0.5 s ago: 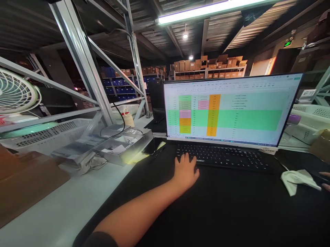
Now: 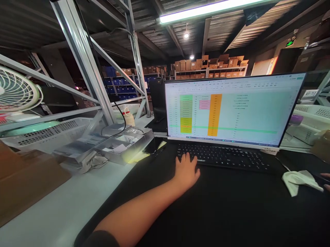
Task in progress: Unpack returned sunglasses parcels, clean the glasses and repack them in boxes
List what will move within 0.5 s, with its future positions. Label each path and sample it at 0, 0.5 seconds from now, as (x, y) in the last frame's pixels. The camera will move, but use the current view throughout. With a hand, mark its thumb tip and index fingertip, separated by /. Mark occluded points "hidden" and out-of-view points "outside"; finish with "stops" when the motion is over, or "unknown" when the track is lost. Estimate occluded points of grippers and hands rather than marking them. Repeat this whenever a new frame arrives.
left hand: (198, 169)/(196, 157) (209, 176)/(209, 162)

